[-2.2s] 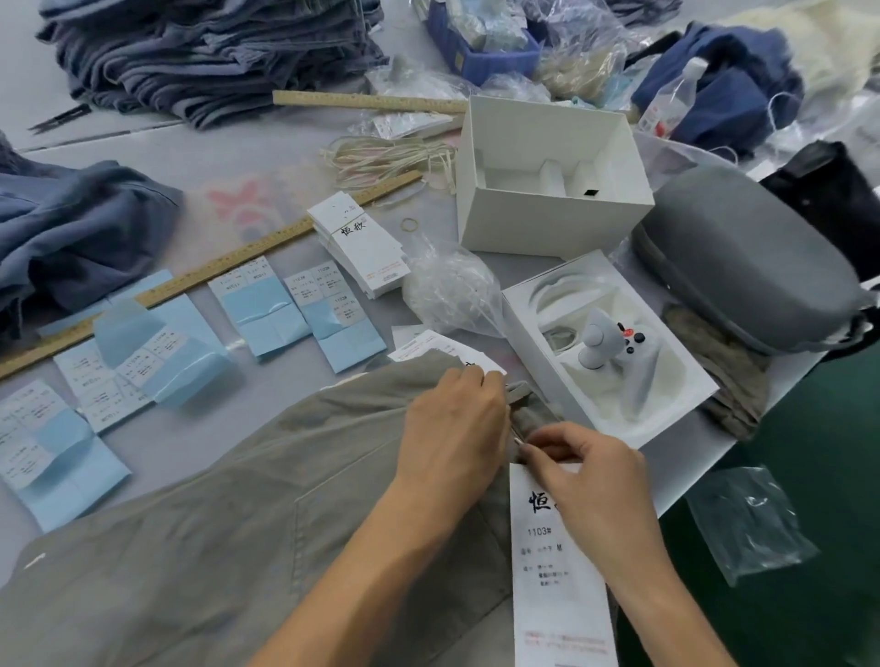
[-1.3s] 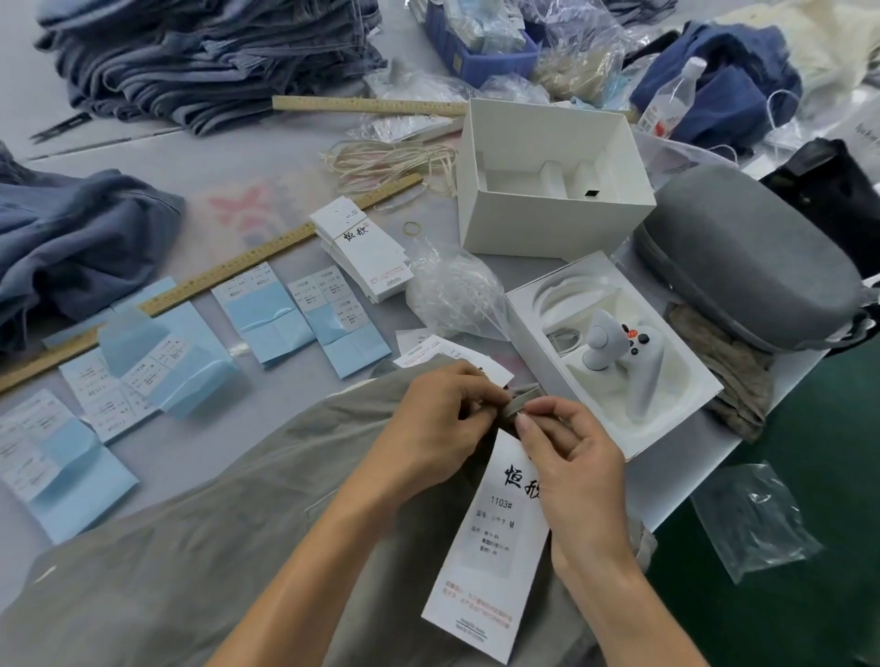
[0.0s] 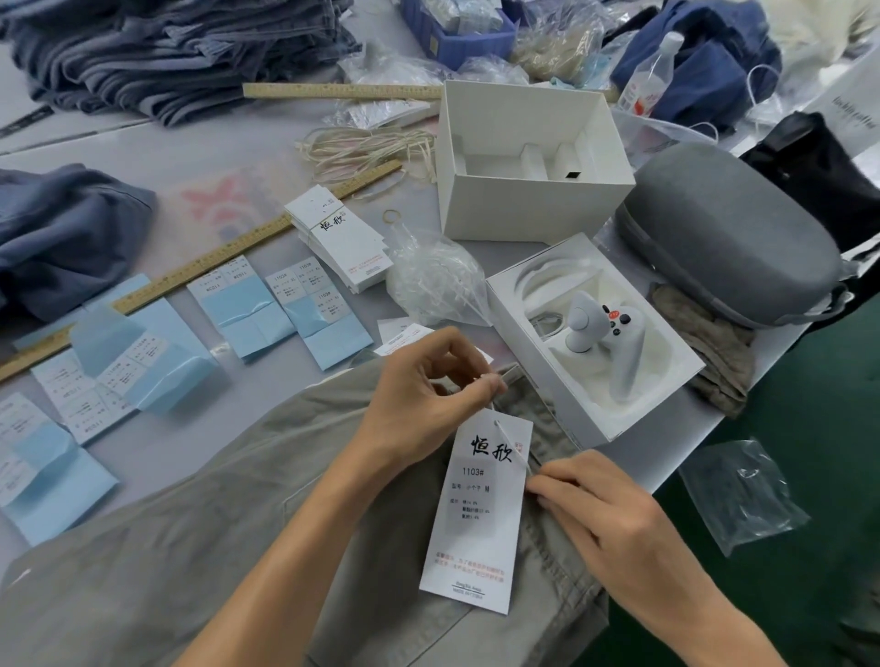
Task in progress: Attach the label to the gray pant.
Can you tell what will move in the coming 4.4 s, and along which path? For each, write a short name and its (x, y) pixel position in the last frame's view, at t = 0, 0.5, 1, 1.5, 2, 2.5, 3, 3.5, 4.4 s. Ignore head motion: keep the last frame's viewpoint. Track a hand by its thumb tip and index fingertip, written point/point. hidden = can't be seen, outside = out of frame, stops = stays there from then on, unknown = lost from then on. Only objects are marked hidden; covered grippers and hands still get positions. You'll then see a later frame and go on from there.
left hand: (498, 380)/(483, 379) (499, 399)/(503, 396) (487, 388)/(491, 388) (481, 390)/(486, 389) (488, 403)/(488, 406) (488, 404)/(489, 407) (488, 405)/(487, 409) (478, 394)/(481, 401) (480, 394)/(483, 400)
right hand: (543, 491)/(530, 476) (533, 423)/(516, 411) (514, 397)/(513, 387) (504, 406)/(496, 379) (508, 406)/(505, 389) (505, 410)/(498, 394) (505, 410)/(505, 394) (511, 403)/(513, 394) (509, 402)/(514, 395)

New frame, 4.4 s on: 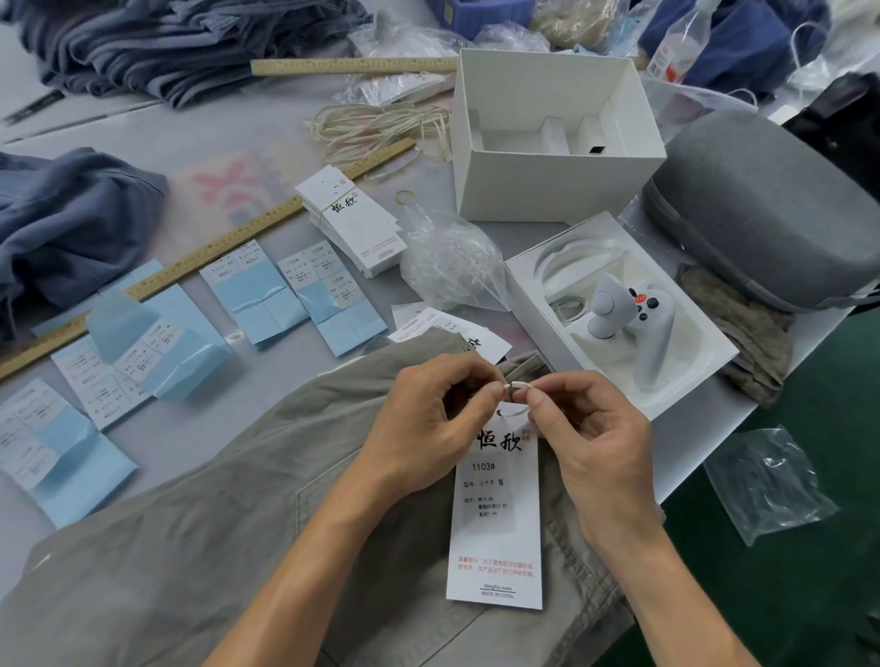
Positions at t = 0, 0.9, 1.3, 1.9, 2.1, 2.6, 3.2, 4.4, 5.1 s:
left hand: (498, 383)/(502, 390) (500, 387)/(502, 391) (500, 387)/(502, 391) (496, 388)/(502, 393) (497, 387)/(500, 391) (500, 385)/(503, 392) (501, 386)/(502, 394) (444, 356)/(454, 330) (183, 615)/(164, 554)
right hand: (530, 392)/(535, 385) (528, 387)/(535, 368) (541, 382)/(542, 374) (525, 387)/(527, 370) (519, 395)/(523, 376) (518, 396)/(522, 380) (525, 390)/(523, 377) (554, 401)/(560, 351) (334, 567)/(325, 497)

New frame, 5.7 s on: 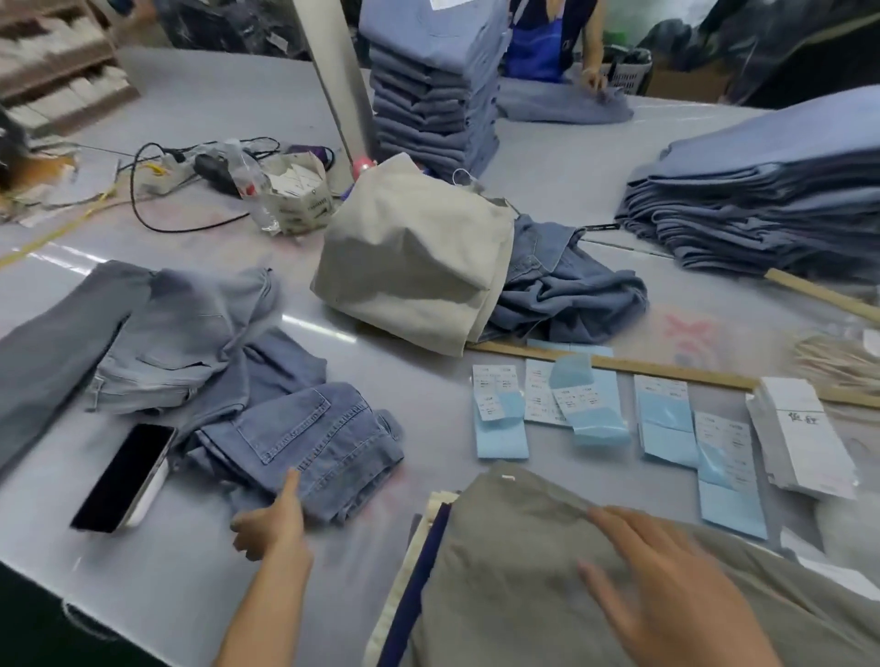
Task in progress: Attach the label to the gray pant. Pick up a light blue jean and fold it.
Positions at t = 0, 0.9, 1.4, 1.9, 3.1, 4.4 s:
light blue jeans: (289, 433) (446, 427) (518, 507) (613, 612) (609, 631) (592, 635)
left hand: (302, 475)/(263, 517) (367, 447)/(396, 437) unknown
right hand: (570, 595)/(579, 522) (428, 385)/(481, 363) unknown

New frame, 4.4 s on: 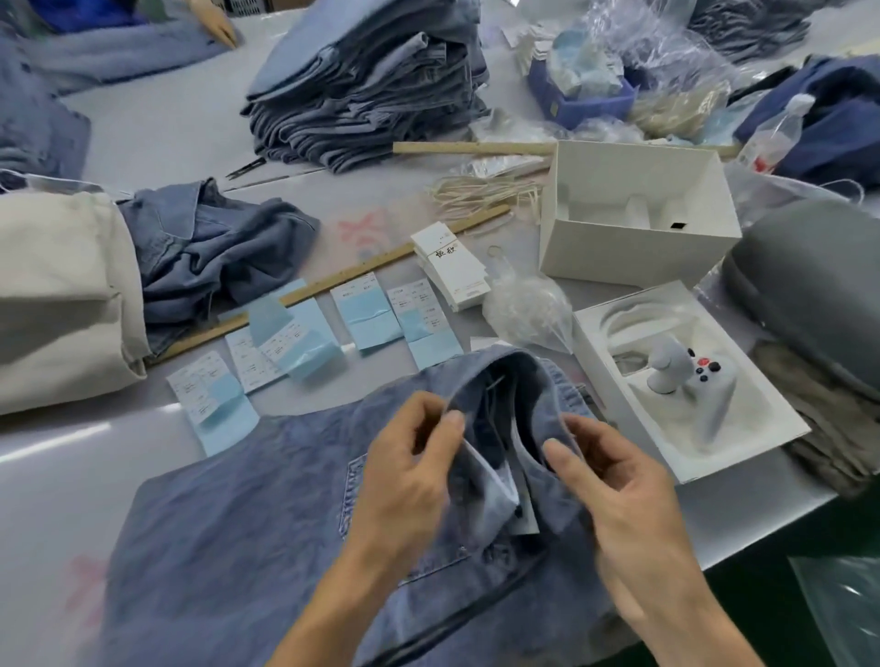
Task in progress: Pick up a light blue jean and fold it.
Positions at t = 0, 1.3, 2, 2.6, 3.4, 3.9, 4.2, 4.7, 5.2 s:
light blue jeans: (364, 529) (373, 533) (383, 531) (387, 531) (388, 524) (384, 526) (374, 536) (371, 543) (379, 533)
left hand: (464, 417)/(466, 441) (487, 376)/(470, 346) (452, 376)/(459, 358) (464, 340)/(470, 353) (435, 372)/(417, 350) (329, 470)/(337, 439) (382, 469)/(347, 383) (480, 400)/(490, 406) (460, 413)/(494, 413)
right hand: (549, 447)/(549, 417) (526, 449)/(516, 438) (518, 419)/(525, 397) (526, 439)/(532, 394) (488, 543)/(490, 564) (475, 511)/(462, 493) (459, 558)/(430, 552) (418, 635)/outside (453, 660)/(431, 657)

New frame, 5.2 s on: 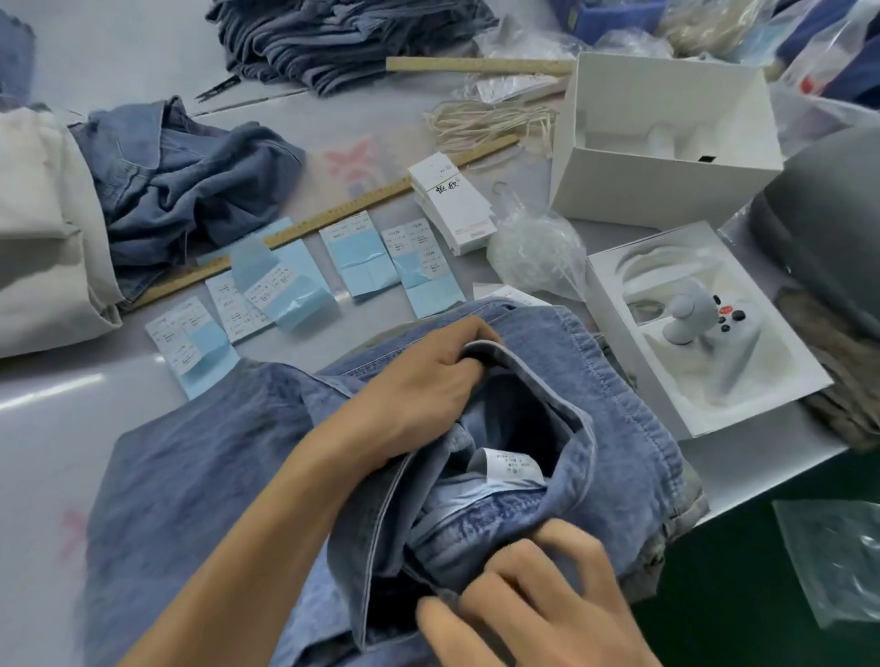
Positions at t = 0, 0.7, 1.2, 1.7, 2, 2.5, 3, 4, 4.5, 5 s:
light blue jeans: (378, 495) (382, 512) (376, 511) (380, 509) (374, 507) (374, 510) (381, 499) (291, 424) stops
left hand: (468, 364)/(507, 365) (443, 371)/(483, 354) (439, 369)/(475, 360) (438, 368)/(469, 361) (442, 364)/(472, 361) (493, 348)/(506, 352) (362, 516)/(399, 383) (611, 522)/(635, 516) (367, 436)/(369, 400) unknown
right hand: (461, 629)/(438, 626) (488, 506)/(482, 474) (517, 454)/(517, 418) (517, 427)/(514, 408) (518, 419)/(520, 403) (551, 423)/(560, 418) (599, 473)/(552, 407) (630, 356)/(624, 311) (455, 367)/(459, 327) (279, 277)/(328, 296)

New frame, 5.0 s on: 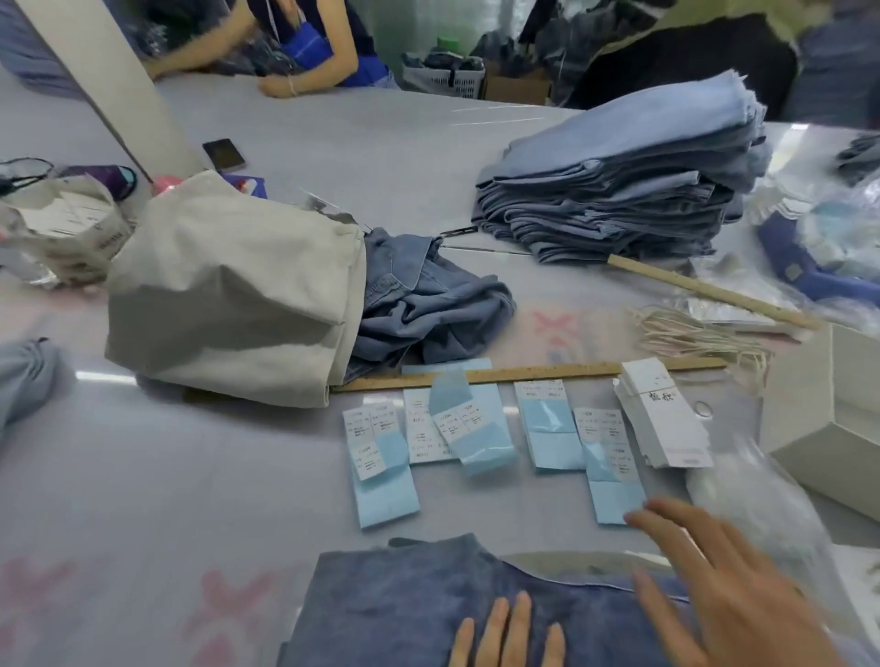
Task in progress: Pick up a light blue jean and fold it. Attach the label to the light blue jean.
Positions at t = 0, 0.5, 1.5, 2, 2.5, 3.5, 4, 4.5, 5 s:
blue sticker sheet with curled backing: (465, 421) (467, 421) (489, 412) (491, 401) stops
right hand: (648, 535)/(627, 532) (488, 437)/(501, 412) (499, 425)/(498, 419) (441, 406)/(445, 381) (457, 418)/(453, 405) (452, 414)/(448, 391) (452, 409)/(446, 386) (432, 408)/(435, 398) (435, 404)/(431, 404)

